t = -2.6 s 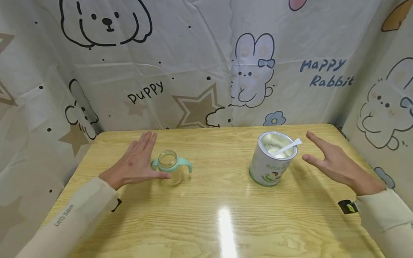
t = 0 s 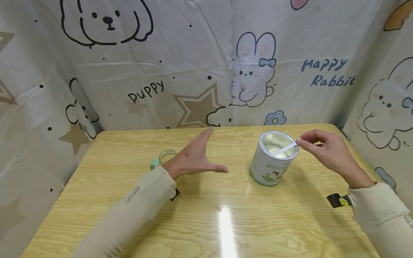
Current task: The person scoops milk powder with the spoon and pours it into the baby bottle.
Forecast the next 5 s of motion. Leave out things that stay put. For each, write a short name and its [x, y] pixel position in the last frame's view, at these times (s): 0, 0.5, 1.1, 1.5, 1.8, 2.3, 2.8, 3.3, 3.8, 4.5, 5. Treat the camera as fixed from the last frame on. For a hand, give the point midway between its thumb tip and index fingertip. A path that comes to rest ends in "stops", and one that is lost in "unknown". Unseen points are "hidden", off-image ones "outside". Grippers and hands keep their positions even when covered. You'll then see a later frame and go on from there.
left hand: [220, 146] [231, 148] [241, 150] unknown
right hand: [296, 140] [296, 142] [297, 141] [299, 140] [300, 139] [297, 138] [292, 143] [285, 147] [295, 136] [298, 134] [298, 134]

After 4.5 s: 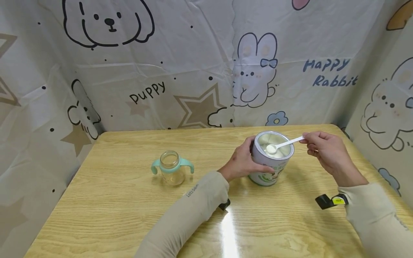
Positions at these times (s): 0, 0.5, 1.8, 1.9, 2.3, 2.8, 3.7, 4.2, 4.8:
white plastic measuring spoon: [285, 144] [285, 142] [275, 133] [274, 132] [268, 131] [259, 131] [245, 132] [237, 130] [226, 129]
left hand: [265, 152] [265, 152] [237, 142] [236, 142] [230, 141] [219, 139] [203, 138] [190, 139] [176, 149]
right hand: [300, 135] [300, 134] [291, 125] unknown

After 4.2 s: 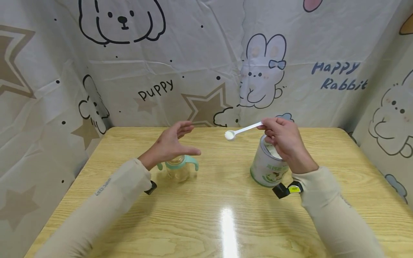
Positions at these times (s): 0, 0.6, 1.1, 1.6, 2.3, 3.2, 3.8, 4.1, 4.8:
white plastic measuring spoon: [244, 130] [232, 129] [220, 131] [211, 131] [198, 136] [188, 147] stops
left hand: [197, 137] [182, 146] [180, 154] stops
right hand: [259, 122] [248, 121] [236, 122] [227, 124] [213, 129] [200, 140] [198, 144] [199, 147] [202, 144]

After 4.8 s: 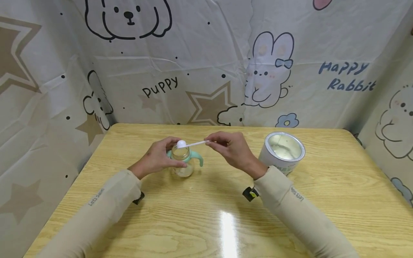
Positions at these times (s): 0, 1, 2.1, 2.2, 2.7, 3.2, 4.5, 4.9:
white plastic measuring spoon: [192, 145] [216, 135] [240, 137] [243, 137] [254, 136] [267, 135] [296, 137] [293, 139]
left hand: [185, 153] [193, 144] [217, 146] [220, 147] [234, 147] [246, 147] [270, 146] [276, 149]
right hand: [206, 142] [231, 133] [256, 134] [259, 134] [271, 133] [286, 132] [313, 134] [307, 138]

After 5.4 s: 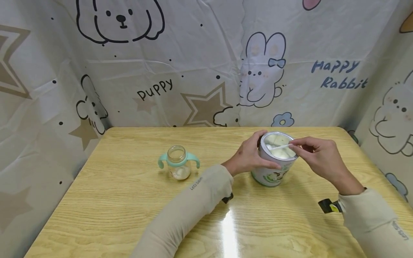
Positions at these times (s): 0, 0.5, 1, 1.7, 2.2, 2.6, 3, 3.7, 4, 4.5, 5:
white plastic measuring spoon: [279, 148] [277, 152] [280, 149] [288, 144] [287, 144] [286, 145] [287, 142] [290, 137] [289, 135] [286, 133] [279, 131]
left hand: [272, 147] [272, 148] [272, 148] [272, 148] [272, 148] [272, 148] [271, 147] [261, 144] [254, 143] [244, 141] [231, 137]
right hand: [289, 146] [280, 149] [286, 141] [304, 135] [303, 137] [301, 137] [303, 135] [307, 131] [306, 129] [303, 128] [296, 126]

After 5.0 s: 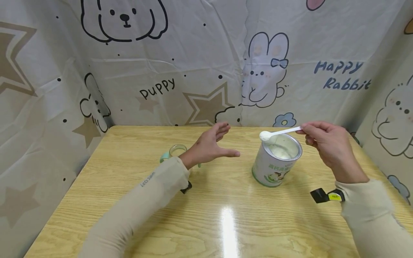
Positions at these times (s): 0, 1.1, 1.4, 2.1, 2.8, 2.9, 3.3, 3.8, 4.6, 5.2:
white plastic measuring spoon: [281, 132] [261, 130] [255, 129] [242, 131] [225, 133] [222, 134] [210, 136] [200, 136] [188, 142] [188, 147]
left hand: [233, 137] [212, 136] [205, 139] [187, 149] [184, 155] stops
right hand: [298, 126] [278, 123] [271, 123] [258, 123] [240, 125] [237, 125] [225, 126] [215, 127] [200, 135] [201, 143]

